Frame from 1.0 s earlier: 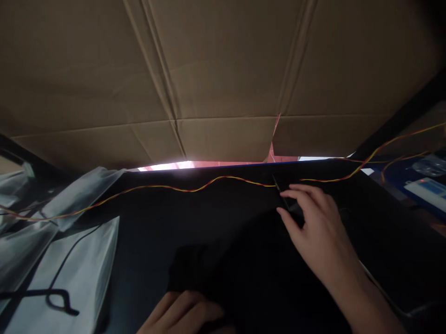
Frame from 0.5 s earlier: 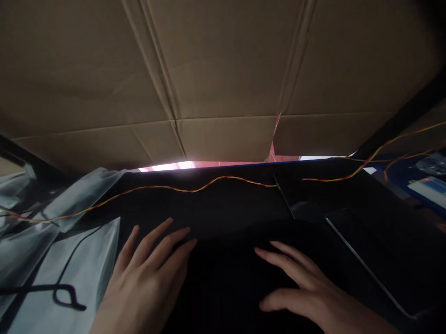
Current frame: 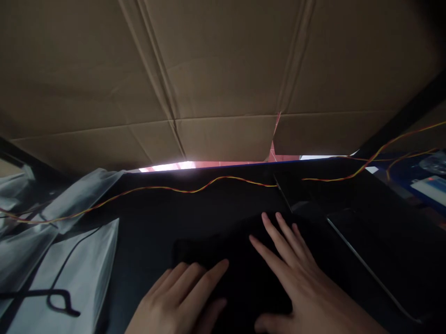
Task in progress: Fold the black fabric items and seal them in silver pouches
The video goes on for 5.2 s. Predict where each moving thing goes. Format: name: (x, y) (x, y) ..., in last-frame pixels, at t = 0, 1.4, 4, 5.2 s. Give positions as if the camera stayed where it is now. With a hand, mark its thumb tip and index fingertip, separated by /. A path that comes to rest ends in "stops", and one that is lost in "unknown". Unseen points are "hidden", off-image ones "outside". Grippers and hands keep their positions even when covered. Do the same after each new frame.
black fabric item: (240, 274) (241, 265) (222, 293) (246, 284)
left hand: (217, 293)/(225, 264) (234, 319)/(233, 256) (161, 293)/(176, 251) (180, 304)/(189, 254)
right hand: (260, 307)/(248, 241) (265, 291)/(263, 239) (278, 266)/(268, 250) unknown

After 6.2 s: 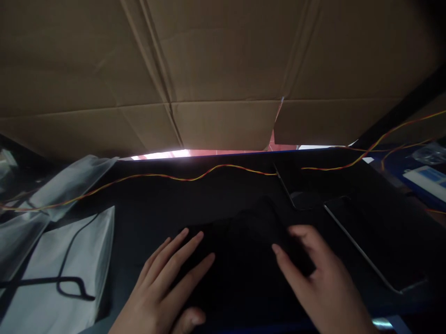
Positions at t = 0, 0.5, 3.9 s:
black fabric item: (237, 260) (228, 262) hidden
silver pouch: (68, 267) (68, 267) (187, 250)
left hand: (204, 312)/(215, 256) (164, 278)/(185, 247) (198, 256)/(200, 274)
right hand: (282, 243)/(283, 235) (250, 294)/(214, 273) unknown

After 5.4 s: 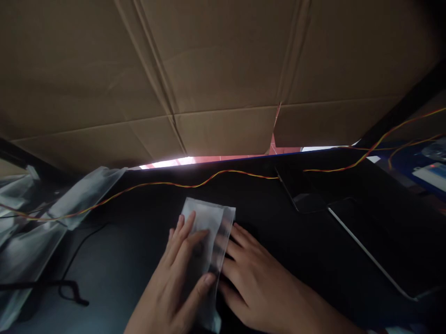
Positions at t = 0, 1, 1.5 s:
silver pouch: (199, 255) (196, 268) (204, 268)
left hand: (209, 273)/(208, 230) (222, 330)/(224, 245) (223, 330)/(220, 245)
right hand: (213, 286)/(199, 253) (175, 331)/(164, 261) (212, 286)/(196, 258)

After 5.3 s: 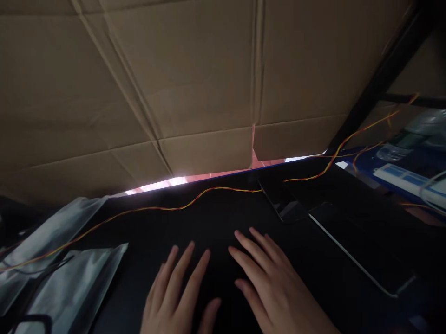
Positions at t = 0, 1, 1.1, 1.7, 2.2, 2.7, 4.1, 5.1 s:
silver pouch: (77, 288) (77, 288) (77, 288) (50, 331) (172, 304) (185, 317) (206, 302) (111, 316)
right hand: (244, 279)/(228, 254) (233, 291)/(224, 254) (233, 291)/(224, 254) (231, 294)/(223, 256) (236, 290)/(225, 259) (234, 244)/(234, 258) (253, 318)/(241, 327) (275, 290)/(256, 262)

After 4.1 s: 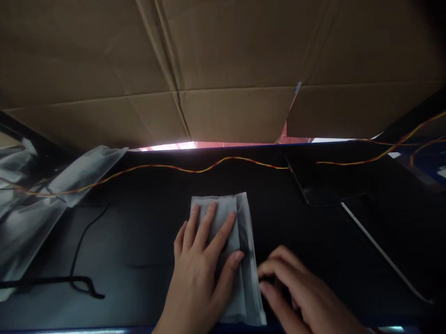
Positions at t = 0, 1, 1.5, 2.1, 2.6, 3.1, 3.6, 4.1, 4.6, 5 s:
black fabric item: hidden (257, 248) (241, 256) (254, 255) (252, 263) (258, 261) (233, 258) (231, 255) (229, 252) (233, 254)
silver pouch: (222, 258) (136, 250) (90, 245) stops
right hand: (267, 281)/(254, 286) (294, 264)/(278, 235) (259, 262)/(233, 247) (297, 249)/(295, 221) (338, 248)/(329, 214) (306, 191)/(296, 187) (273, 290)/(264, 280) (268, 236)/(262, 215) (273, 220)/(272, 198) (279, 217)/(266, 198)

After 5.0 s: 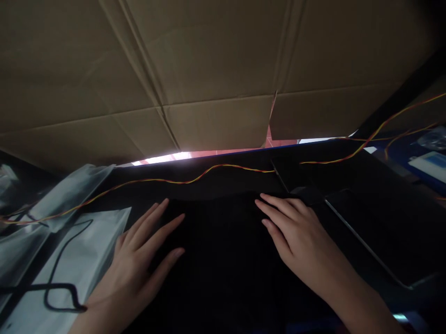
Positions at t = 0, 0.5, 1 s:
left hand: (176, 248)/(183, 216) (197, 282)/(192, 230) (212, 326)/(212, 242)
right hand: (266, 222)/(253, 204) (264, 256)/(254, 220) (259, 299)/(249, 232)

